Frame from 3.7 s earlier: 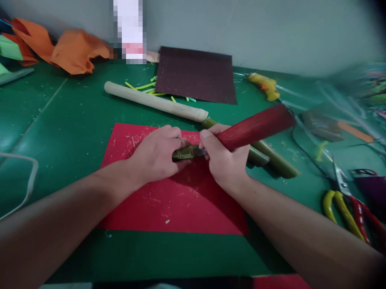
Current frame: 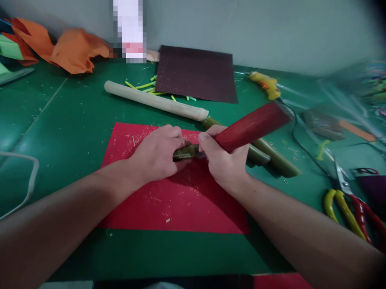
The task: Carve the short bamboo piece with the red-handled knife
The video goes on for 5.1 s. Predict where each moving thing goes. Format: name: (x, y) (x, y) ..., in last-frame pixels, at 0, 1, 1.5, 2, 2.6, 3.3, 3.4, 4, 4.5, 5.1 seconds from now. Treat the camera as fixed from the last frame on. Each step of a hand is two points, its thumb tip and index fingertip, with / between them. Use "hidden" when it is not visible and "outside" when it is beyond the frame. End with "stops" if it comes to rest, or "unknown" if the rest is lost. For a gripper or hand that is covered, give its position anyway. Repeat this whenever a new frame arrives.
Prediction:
red-handled carving knife: (244, 131) (246, 129) (246, 130) (241, 130) (242, 130) (242, 129) (243, 129) (244, 129) (235, 130) (237, 131)

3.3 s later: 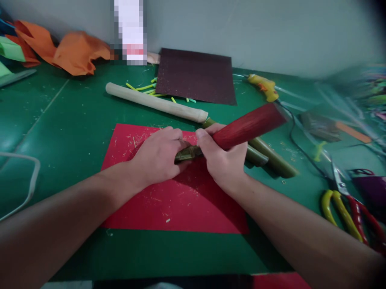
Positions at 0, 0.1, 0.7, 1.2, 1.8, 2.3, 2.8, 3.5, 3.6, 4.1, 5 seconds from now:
red-handled carving knife: (241, 131) (242, 131) (243, 131) (234, 132) (236, 133) (234, 136) (256, 136) (232, 139) (234, 140) (233, 142) (239, 133)
left hand: (188, 159)/(184, 153) (189, 159)/(184, 153) (188, 159)/(184, 153) (188, 159)/(183, 153) (187, 160)/(183, 154) (187, 159)/(183, 156) (187, 158)/(186, 154) (185, 155)/(185, 154) (186, 156)/(187, 153) (184, 160)/(187, 154) (181, 161)/(184, 153)
right hand: (198, 131)/(201, 144) (198, 131)/(202, 145) (199, 129)/(203, 145) (195, 135)/(201, 149) (196, 135)/(201, 149) (196, 138)/(202, 153) (208, 127)/(211, 145) (194, 139)/(202, 152) (195, 138)/(203, 152) (194, 142)/(201, 157) (200, 133)/(202, 145)

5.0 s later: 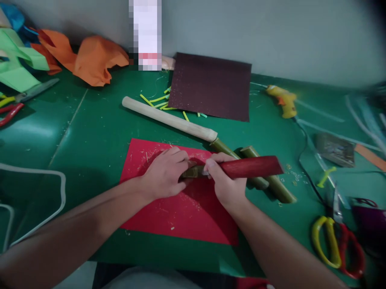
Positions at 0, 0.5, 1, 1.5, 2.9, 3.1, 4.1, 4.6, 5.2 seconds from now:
red-handled carving knife: (241, 169) (237, 166) (244, 170) (236, 172) (240, 171) (241, 169) (229, 172) (235, 174) (239, 173)
right hand: (206, 160)/(207, 172) (207, 155)/(209, 163) (210, 162)/(212, 175) (203, 166)/(206, 176) (203, 160)/(204, 170) (206, 159)/(207, 170) (198, 166)/(202, 174) (202, 165)/(204, 176) (204, 163)/(205, 172)

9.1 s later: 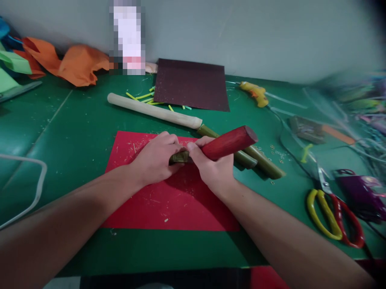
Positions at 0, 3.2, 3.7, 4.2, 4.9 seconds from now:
red-handled carving knife: (221, 146) hidden hidden (142, 152) (165, 141)
short green bamboo piece: (180, 157) (175, 163) (175, 166) (174, 167) (178, 170)
right hand: (189, 143)/(193, 152) (180, 170)/(172, 158) (175, 173)/(168, 163) (174, 174)/(169, 165) (173, 175)/(171, 168)

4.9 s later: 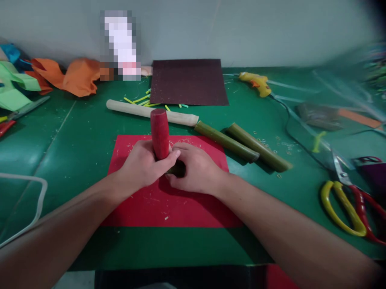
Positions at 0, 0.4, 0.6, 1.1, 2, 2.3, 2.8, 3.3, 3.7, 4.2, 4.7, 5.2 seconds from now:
red-handled carving knife: (160, 141) (165, 144) (165, 145) (154, 141) (151, 143) (153, 142) (153, 141) (154, 143) (154, 142) (157, 143) (157, 136) (156, 137)
left hand: (176, 152)/(169, 160) (181, 157)/(171, 163) (181, 158)/(172, 164) (178, 152)/(166, 165) (177, 153)/(169, 163) (177, 153)/(168, 165) (176, 152)/(170, 162) (179, 153)/(171, 160) (179, 151)/(171, 160) (179, 149)/(169, 163) (178, 146)/(171, 157) (177, 146)/(169, 157)

